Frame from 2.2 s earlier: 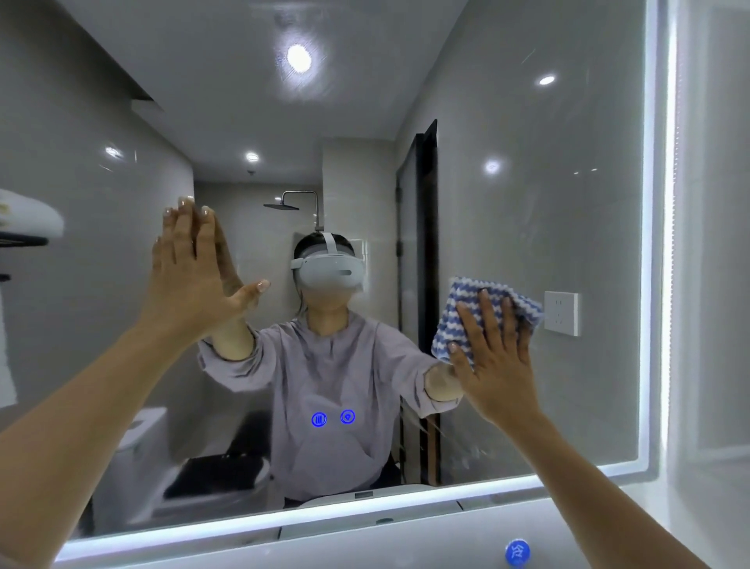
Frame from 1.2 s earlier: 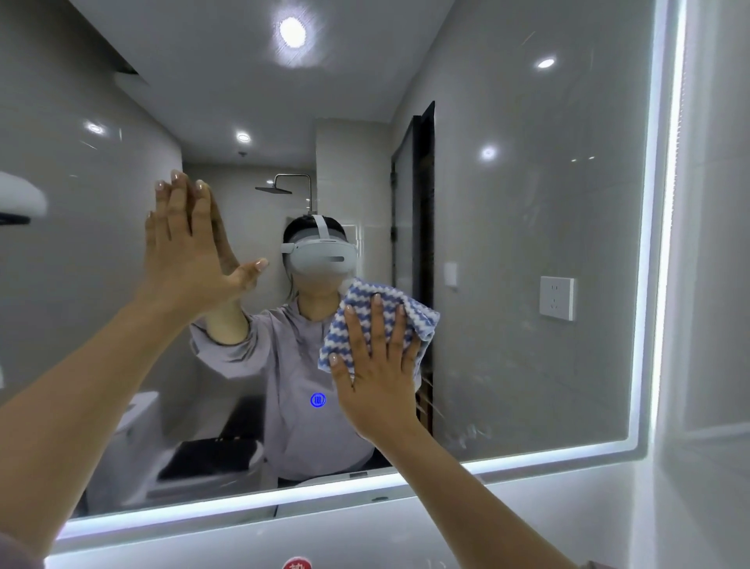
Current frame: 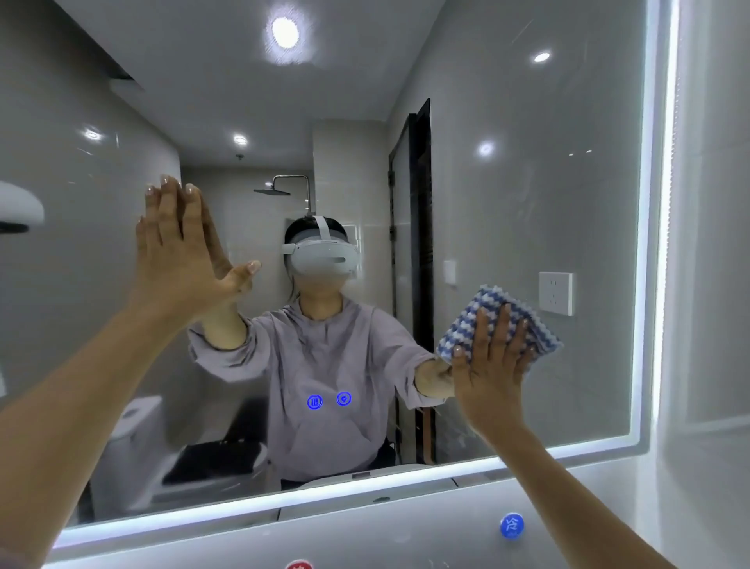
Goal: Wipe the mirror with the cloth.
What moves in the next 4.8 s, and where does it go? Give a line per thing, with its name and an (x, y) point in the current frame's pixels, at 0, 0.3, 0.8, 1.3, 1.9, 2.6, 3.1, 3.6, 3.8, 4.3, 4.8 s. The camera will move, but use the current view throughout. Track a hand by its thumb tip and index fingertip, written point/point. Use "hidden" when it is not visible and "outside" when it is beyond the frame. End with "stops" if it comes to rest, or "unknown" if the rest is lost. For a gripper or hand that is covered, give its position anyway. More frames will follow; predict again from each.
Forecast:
blue and white zigzag cloth: (497, 333) (424, 373) (419, 386) (515, 388) (397, 439) (478, 419) (519, 420) (463, 413) (487, 399) (584, 378) (529, 407)
left hand: (256, 261)/(184, 187) (253, 261)/(184, 187) (253, 261)/(184, 183) (255, 266)/(184, 187) (256, 265)/(185, 186) (254, 263)/(185, 186) (254, 263)/(185, 185) (358, 326)/(328, 255) (393, 343)/(369, 268) (435, 357)/(394, 283) (436, 359)/(394, 287)
right hand: (460, 343)/(483, 321) (392, 393)/(405, 347) (393, 411)/(389, 373) (488, 411)/(500, 373) (364, 465)/(377, 415) (446, 440)/(465, 396) (484, 422)/(509, 398) (426, 436)/(453, 388) (455, 416)/(476, 373) (551, 394)/(569, 354) (496, 422)/(514, 383)

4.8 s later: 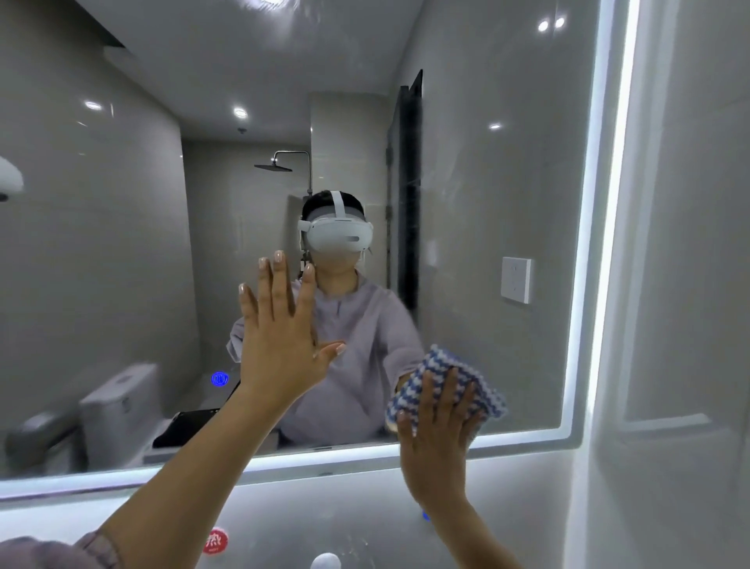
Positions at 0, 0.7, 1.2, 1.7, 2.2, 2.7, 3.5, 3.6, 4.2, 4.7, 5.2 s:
blue and white zigzag cloth: (444, 394) (398, 413) (497, 361) (419, 391) (400, 400) (503, 388) (448, 313) (428, 311) (489, 308) (553, 315) (416, 305)
right hand: (408, 408)/(434, 370) (365, 446)/(370, 400) (464, 380)/(485, 341) (380, 416)/(403, 374) (361, 435)/(372, 389) (472, 408)/(487, 372) (396, 343)/(424, 292) (383, 342)/(403, 290) (450, 329)/(482, 282) (512, 313)/(556, 286) (374, 337)/(390, 286)

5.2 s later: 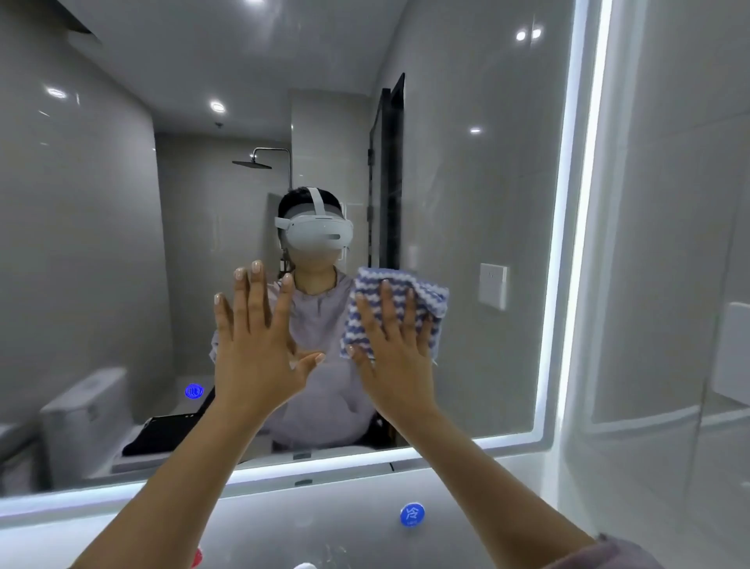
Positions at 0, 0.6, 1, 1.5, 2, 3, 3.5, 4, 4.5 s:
blue and white zigzag cloth: (395, 314) (453, 268) (494, 233) (371, 243) (418, 215) (321, 215) (419, 161) (471, 163) (283, 164)
right hand: (353, 346)/(370, 295) (416, 295)/(428, 244) (447, 248)/(480, 204) (324, 271)/(337, 217) (378, 245)/(389, 190) (281, 247)/(281, 190) (376, 187)/(393, 133) (423, 176)/(452, 131) (245, 205)/(233, 143)

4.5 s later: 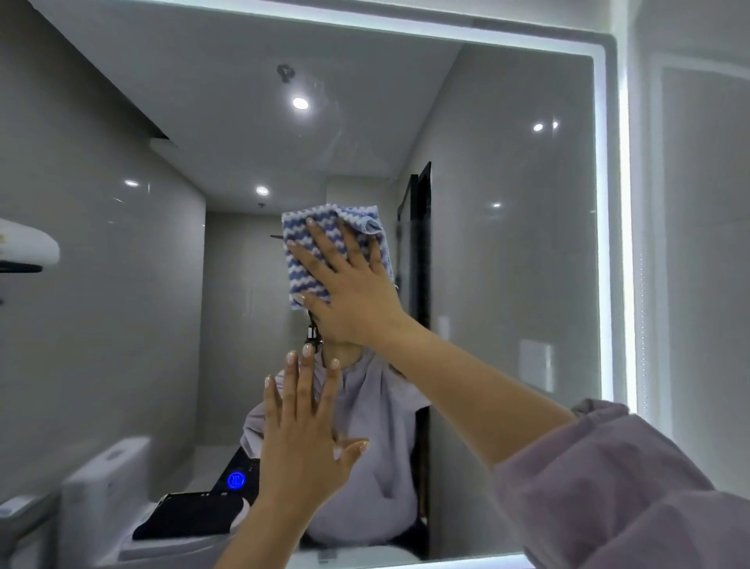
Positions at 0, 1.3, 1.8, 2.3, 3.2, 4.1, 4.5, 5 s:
blue and white zigzag cloth: (337, 256) (379, 181) (324, 180) (441, 153) (362, 218) (456, 298) (411, 359) (546, 344)
left hand: (370, 449)/(328, 359) (367, 438)/(328, 365) (369, 440)/(328, 365) (370, 443)/(329, 361) (369, 442)/(329, 361) (373, 434)/(330, 361) (371, 440)/(331, 361) (378, 434)/(332, 362)
right hand: (301, 293)/(295, 239) (336, 208)/(347, 155) (294, 214)/(288, 163) (400, 174)/(414, 129) (333, 255)/(327, 206) (419, 325)/(426, 278) (382, 393)/(376, 346) (514, 364)/(523, 320)

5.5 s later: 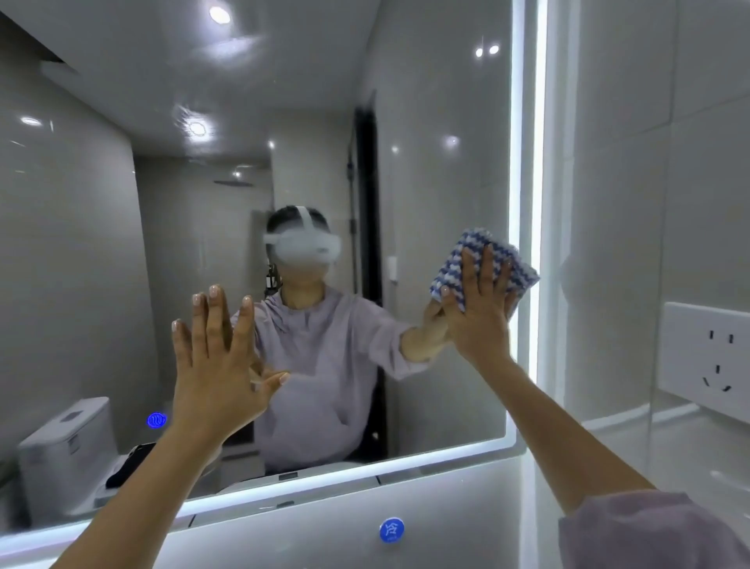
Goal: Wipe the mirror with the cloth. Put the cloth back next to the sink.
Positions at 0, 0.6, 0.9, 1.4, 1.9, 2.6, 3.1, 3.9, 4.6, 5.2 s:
blue and white zigzag cloth: (482, 275) (385, 385) (431, 380) (501, 387) (420, 423) (439, 427) (498, 422) (426, 424) (414, 464) (411, 560)
left hand: (294, 364)/(247, 300) (293, 365)/(243, 298) (292, 367)/(245, 297) (288, 375)/(244, 298) (289, 373)/(245, 297) (294, 369)/(246, 298) (296, 368)/(247, 298) (288, 372)/(244, 298) (297, 366)/(243, 296) (370, 471)/(345, 440)
right hand: (447, 287)/(473, 255) (355, 411)/(361, 367) (405, 405)/(418, 364) (470, 390)/(496, 369) (387, 444)/(413, 402) (421, 450)/(429, 410) (454, 432)/(493, 403) (397, 443)/(402, 406) (445, 444)/(407, 430) (475, 498)/(382, 501)

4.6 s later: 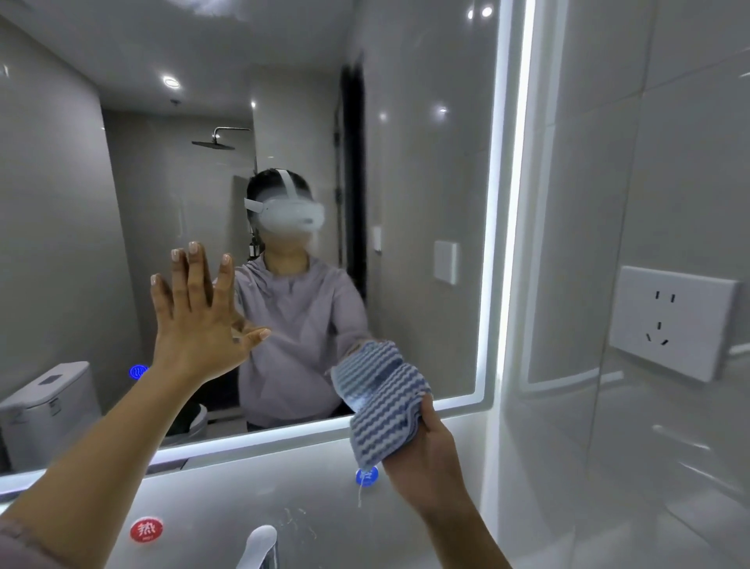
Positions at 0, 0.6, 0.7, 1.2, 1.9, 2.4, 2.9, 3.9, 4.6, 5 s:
blue and white zigzag cloth: (388, 414) (379, 488) (374, 509) outside outside hidden outside outside outside outside
left hand: (277, 322)/(223, 253) (344, 412)/(323, 389) (327, 463)/(316, 441) outside outside unknown
right hand: (417, 396)/(382, 384) (438, 436)/(356, 441) (425, 456)/(342, 464) outside outside outside outside outside outside outside

